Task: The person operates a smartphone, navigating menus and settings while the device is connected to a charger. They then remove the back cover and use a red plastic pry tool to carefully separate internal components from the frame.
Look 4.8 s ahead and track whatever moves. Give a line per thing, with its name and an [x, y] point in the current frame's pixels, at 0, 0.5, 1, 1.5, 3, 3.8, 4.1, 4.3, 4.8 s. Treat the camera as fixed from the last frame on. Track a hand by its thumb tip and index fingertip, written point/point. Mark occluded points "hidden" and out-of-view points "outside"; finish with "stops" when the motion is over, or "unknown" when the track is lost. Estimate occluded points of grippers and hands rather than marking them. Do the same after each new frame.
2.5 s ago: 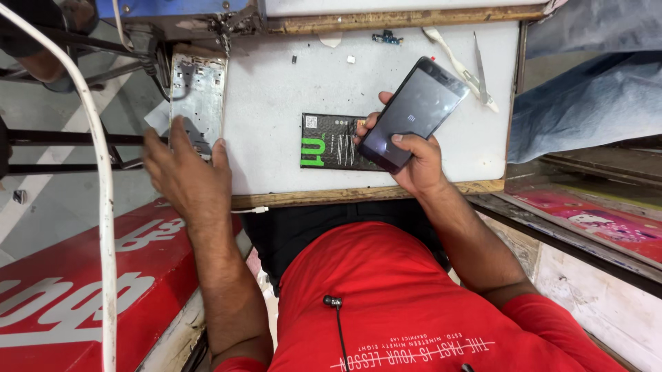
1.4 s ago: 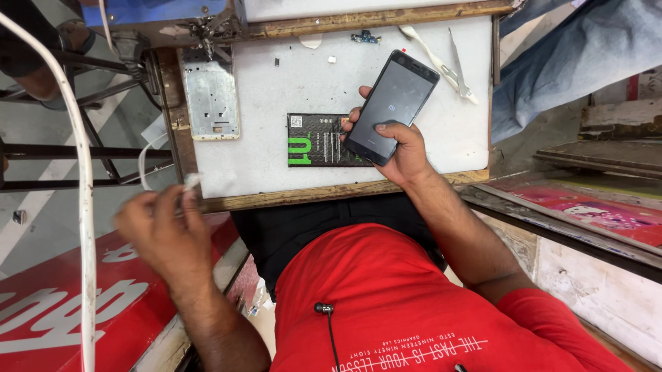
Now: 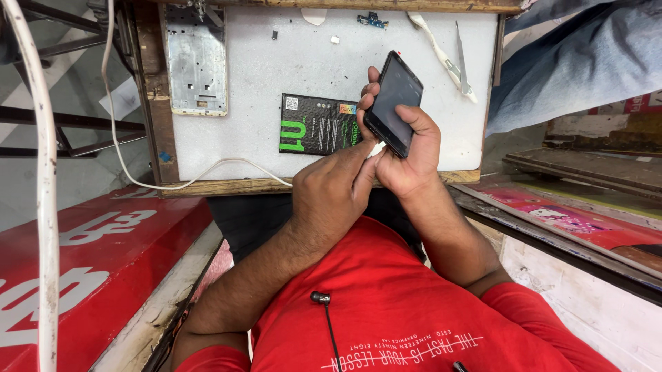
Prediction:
black smartphone: [394, 103] [411, 98] [422, 101] [430, 104] [381, 132] [380, 136] [380, 134] [378, 137] [372, 127]
white charging cable: [191, 183] [188, 182] [187, 181] [185, 178] [166, 168] stops
left hand: [377, 158]/[371, 141] [367, 157]/[361, 140] [366, 157]/[363, 138] [366, 158]/[363, 141] [341, 158]/[340, 148] [339, 160]/[339, 154] [340, 158]/[339, 153] [339, 160]/[338, 154] [339, 149]/[338, 143]
right hand: [402, 113]/[371, 73] [403, 112]/[390, 63] [408, 116]/[403, 67] [407, 122]/[409, 69] [420, 118]/[411, 102] [417, 119]/[410, 103] [415, 119]/[408, 100] [405, 128]/[406, 103] [398, 112]/[396, 93]

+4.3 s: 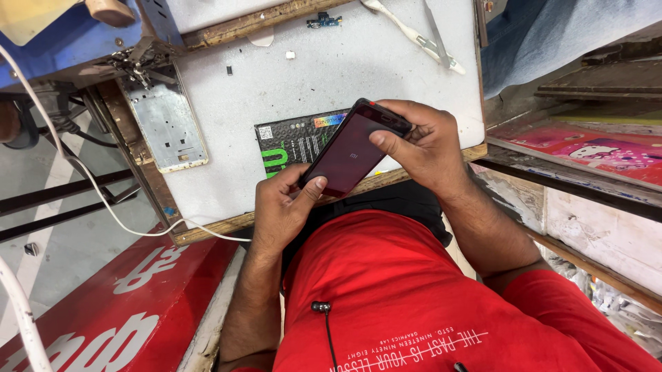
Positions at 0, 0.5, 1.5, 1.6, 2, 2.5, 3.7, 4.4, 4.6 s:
black smartphone: [354, 149] [349, 138] [349, 137] [350, 139] [350, 139] [346, 159] [315, 160] [308, 153] [308, 153]
left hand: [323, 180]/[323, 172] [322, 168]/[322, 160] [322, 167]/[321, 162] [321, 167]/[321, 162] [321, 169]/[321, 164] [307, 188]/[328, 164] [274, 155]/[335, 142] [265, 150]/[327, 133] [264, 153]/[326, 132]
right hand: [375, 137]/[372, 108] [369, 118]/[364, 97] [370, 118]/[367, 97] [371, 121]/[369, 101] [371, 119]/[367, 98] [361, 139]/[352, 120] [347, 188]/[327, 155] [351, 198]/[340, 175] [351, 203]/[338, 183]

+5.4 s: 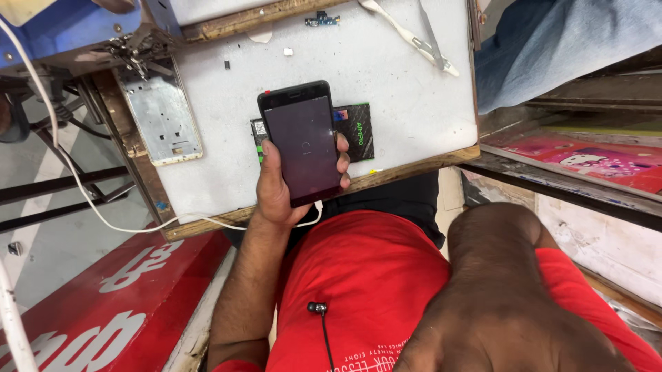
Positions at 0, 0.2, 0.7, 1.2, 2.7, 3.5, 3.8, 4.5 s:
black smartphone: [303, 143] [301, 136] [299, 140] [293, 140] [288, 137] [294, 130] stops
left hand: [260, 137]/[328, 120] [257, 137]/[326, 123] [254, 140]/[320, 117] [249, 141]/[315, 114] [245, 137]/[313, 111] [255, 124]/[313, 106] stops

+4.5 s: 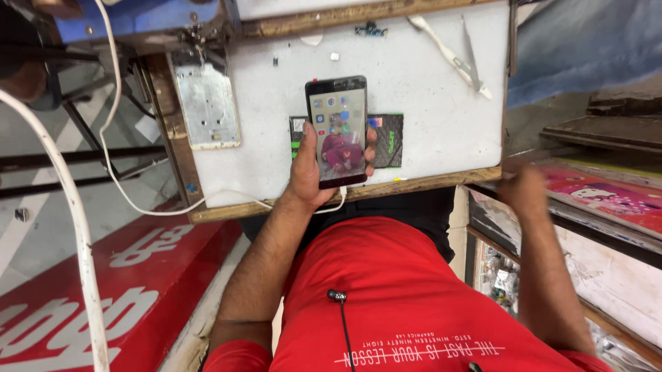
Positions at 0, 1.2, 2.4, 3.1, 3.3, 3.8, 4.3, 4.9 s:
left hand: [303, 124]/[360, 116] [306, 129]/[364, 125] [303, 131]/[360, 122] [312, 129]/[374, 128] [310, 129]/[369, 123] stops
right hand: [490, 174]/[498, 162] [346, 185]/[347, 154] [366, 171]/[388, 120] [391, 100]/[431, 45] [373, 155]/[409, 87] [358, 162]/[389, 94] [347, 168]/[378, 100] [351, 169]/[381, 101]

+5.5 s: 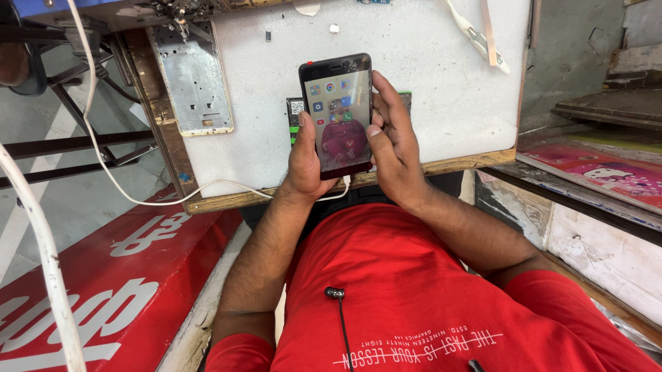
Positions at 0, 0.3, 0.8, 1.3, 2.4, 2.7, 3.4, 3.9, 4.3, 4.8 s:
left hand: [299, 113]/[357, 103] [298, 115]/[358, 105] [298, 114]/[358, 101] [297, 117]/[353, 107] [299, 120]/[368, 107] [302, 119]/[370, 110] [302, 114]/[372, 110] [307, 118]/[373, 110] [305, 119]/[373, 112] [302, 117]/[370, 108]
right hand: [372, 130]/[380, 79] [355, 133]/[374, 75] [350, 132]/[374, 73] [359, 130]/[373, 75] [379, 79]/[388, 26] [374, 104]/[368, 52] [381, 115]/[375, 54] [374, 99]/[377, 65] [376, 92]/[375, 64] [386, 108]/[377, 59]

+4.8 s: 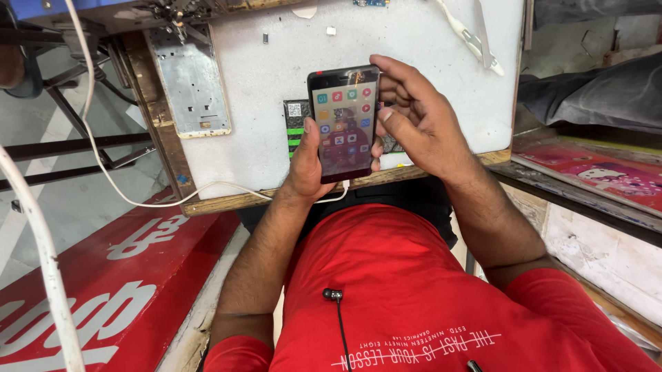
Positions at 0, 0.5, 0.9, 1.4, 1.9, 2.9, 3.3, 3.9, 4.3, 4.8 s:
left hand: [305, 118]/[372, 110] [304, 114]/[371, 110] [302, 113]/[367, 106] [296, 111]/[363, 98] [294, 113]/[364, 99] [289, 111]/[364, 96] [291, 110]/[365, 95] [299, 113]/[367, 103] [304, 114]/[370, 105] [309, 115]/[371, 111]
right hand: [387, 111]/[379, 62] [373, 125]/[380, 76] [387, 173]/[374, 142] [376, 169]/[363, 133] [371, 150]/[374, 94] [382, 129]/[371, 85] [408, 123]/[407, 73] [370, 147]/[391, 79] [362, 157]/[386, 74] [367, 133]/[386, 61]

